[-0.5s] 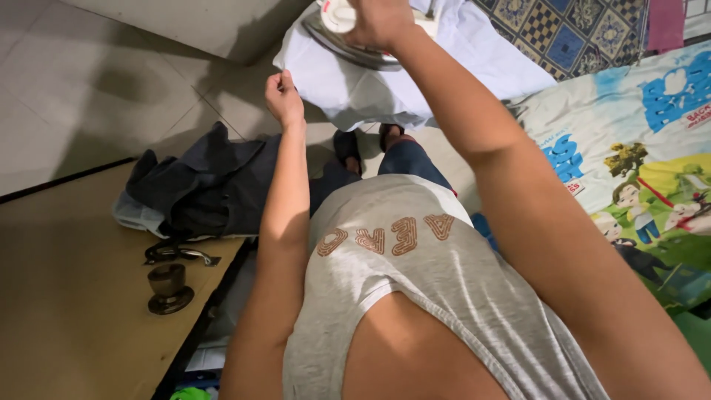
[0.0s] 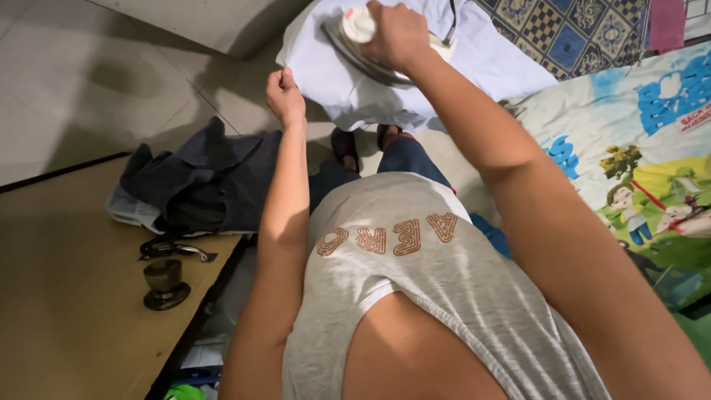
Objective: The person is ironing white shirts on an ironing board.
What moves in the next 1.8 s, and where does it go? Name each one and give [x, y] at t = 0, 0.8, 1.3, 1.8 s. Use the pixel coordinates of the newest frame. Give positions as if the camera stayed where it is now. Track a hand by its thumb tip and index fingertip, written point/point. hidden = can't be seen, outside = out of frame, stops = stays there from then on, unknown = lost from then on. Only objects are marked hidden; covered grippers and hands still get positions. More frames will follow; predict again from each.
white clothes iron: [383, 48] [400, 53] [436, 104] [378, 68]
white shirt: [389, 87] [378, 83] [374, 81] [430, 62]
left hand: [286, 67]/[287, 74] [290, 67]/[290, 74] [283, 114]/[278, 115] [303, 57]/[301, 54]
right hand: [362, 47]/[373, 17] [381, 41]/[396, 13] [413, 96]/[434, 71] [360, 58]/[375, 30]

